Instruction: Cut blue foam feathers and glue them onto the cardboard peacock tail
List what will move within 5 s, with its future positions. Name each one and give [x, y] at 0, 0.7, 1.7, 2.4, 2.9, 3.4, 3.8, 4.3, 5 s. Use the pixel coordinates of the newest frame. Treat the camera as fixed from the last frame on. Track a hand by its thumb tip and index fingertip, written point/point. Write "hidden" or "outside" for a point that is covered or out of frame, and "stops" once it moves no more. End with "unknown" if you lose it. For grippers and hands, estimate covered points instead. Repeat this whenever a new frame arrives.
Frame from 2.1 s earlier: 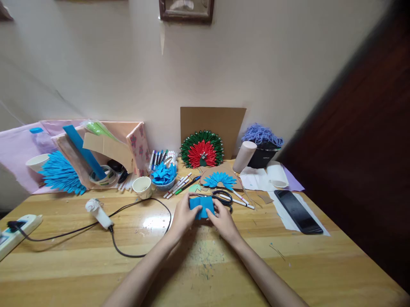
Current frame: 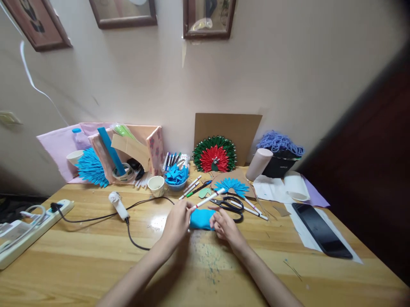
white marker with red tip: [207, 200] [266, 212] [223, 229] [214, 230] [209, 225] [216, 222] [218, 222] [226, 227] [230, 223]
small white marker cap: [222, 191] [191, 238] hidden [193, 206] [193, 207] [191, 205] [189, 198] stops
left hand: [194, 208]/[194, 212] [197, 231]/[190, 251] [211, 227]/[209, 209] [193, 221]/[200, 208] [198, 222]/[203, 214] [190, 221]/[193, 219] [201, 228]/[214, 220] [209, 220]/[216, 215] [208, 221]/[217, 214]
right hand: [214, 214]/[207, 211] [246, 204]/[238, 202] [215, 224]/[215, 219] [211, 223]/[211, 221] [204, 226]/[204, 215] [218, 223]/[217, 216] [218, 222]/[219, 216] [219, 218]/[222, 221] [218, 219]/[217, 220]

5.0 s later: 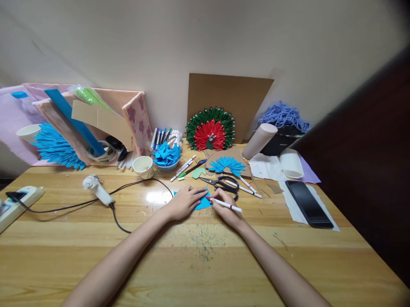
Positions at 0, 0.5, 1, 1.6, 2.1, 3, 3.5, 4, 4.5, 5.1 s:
right hand: [212, 200]/[212, 201] [212, 201]/[211, 202] [212, 205]/[212, 206] [213, 200]/[211, 200] [215, 202]/[218, 204] [214, 201]/[214, 201] [213, 203]/[213, 204] [212, 207]/[213, 208] [214, 201]/[213, 201] [216, 203]/[220, 206]

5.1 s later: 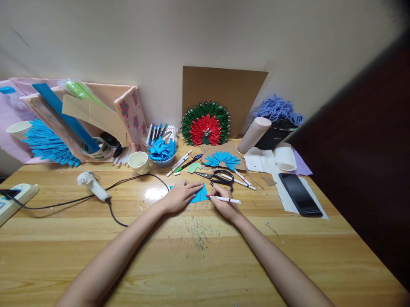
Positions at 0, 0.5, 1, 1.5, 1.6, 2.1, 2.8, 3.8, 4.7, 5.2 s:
blue foam sheet: [193, 193] [195, 193] [196, 198] [201, 203] [200, 202] [196, 203] stops
white marker with red tip: [224, 199] [223, 200] [225, 213] [235, 210] [231, 210] [222, 205] [220, 208] [222, 207] [231, 209] [220, 208]
left hand: [196, 195]/[206, 186] [197, 195]/[205, 182] [195, 203]/[204, 195] [198, 206]/[208, 198] stops
right hand: [211, 196]/[214, 199] [212, 190]/[207, 187] [215, 203]/[208, 199] [222, 202]/[216, 196] [217, 205]/[215, 202] [208, 201]/[209, 203] [208, 205]/[207, 206] [209, 203]/[211, 205] [215, 202]/[214, 202] [209, 205]/[208, 203]

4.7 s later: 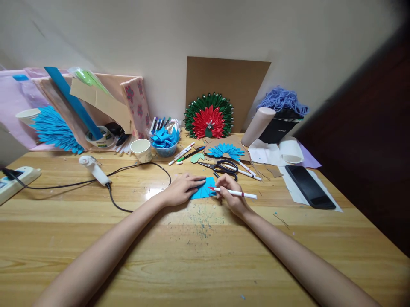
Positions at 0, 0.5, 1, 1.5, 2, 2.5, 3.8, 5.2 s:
white marker with red tip: [234, 193] [223, 194] [224, 199] [224, 199] [223, 199] [224, 197] [232, 190] [227, 182]
small white marker cap: [179, 163] [179, 163] [179, 163] [179, 163] [179, 163] [179, 163] [179, 163] [200, 170]
left hand: [200, 190]/[209, 183] [199, 190]/[210, 183] [200, 189]/[210, 184] [199, 189]/[210, 183] [199, 190]/[210, 183] [199, 190]/[210, 183] [199, 190]/[210, 182] [198, 169]/[198, 169]
right hand: [218, 187]/[217, 187] [212, 191]/[210, 189] [211, 195]/[209, 194] [211, 198]/[210, 199] [209, 197]/[211, 200] [209, 197]/[211, 199] [217, 185]/[218, 189] [222, 177]/[216, 175]

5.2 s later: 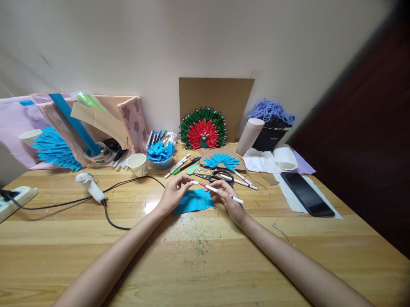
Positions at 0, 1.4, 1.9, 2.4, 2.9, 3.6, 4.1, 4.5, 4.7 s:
blue foam sheet: [193, 201] [193, 201] [193, 201] [200, 200] [197, 203] [234, 190] [230, 191] [213, 177] [202, 171]
white marker with red tip: [222, 194] [221, 209] [180, 171] stops
small white marker cap: [195, 182] [197, 204] [169, 178] stops
black-handled scissors: [216, 177] [216, 177] [216, 177] [214, 180] [240, 182] [261, 183] [254, 187] [241, 189] [226, 206]
left hand: [193, 182]/[194, 181] [200, 202]/[201, 209] [170, 176]/[168, 175] [204, 200]/[197, 188] [208, 189]/[206, 189] [231, 196]/[230, 215] [234, 199]/[229, 199] [216, 180]/[212, 184] [210, 174]/[204, 183]
right hand: [217, 189]/[211, 187] [206, 207]/[206, 208] [211, 195]/[207, 190] [224, 185]/[218, 179] [229, 186]/[229, 189] [237, 190]/[248, 193] [233, 193]/[242, 195] [241, 185]/[230, 197] [233, 200]/[214, 216]

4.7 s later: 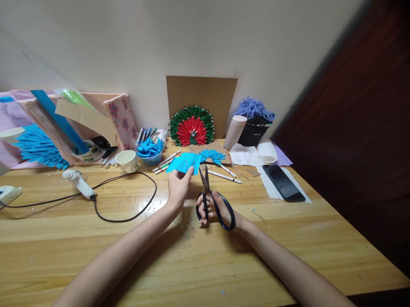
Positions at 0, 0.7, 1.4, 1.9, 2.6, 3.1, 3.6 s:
blue foam sheet: [184, 163] [186, 165] [186, 165] [187, 164] [207, 177] [209, 178] [204, 177]
black-handled scissors: [208, 194] [205, 197] [205, 197] [206, 197] [282, 168] [286, 166] [328, 173]
left hand: [194, 167]/[189, 176] [196, 170]/[191, 177] [197, 171]/[192, 178] [195, 168]/[191, 176] [209, 184]/[202, 186] [212, 186]/[204, 191] [207, 183]/[200, 190]
right hand: [213, 189]/[198, 205] [210, 192]/[194, 209] [209, 195]/[198, 210] [210, 195]/[200, 209] [272, 180]/[287, 176] [280, 172]/[290, 175] [328, 161]/[303, 165]

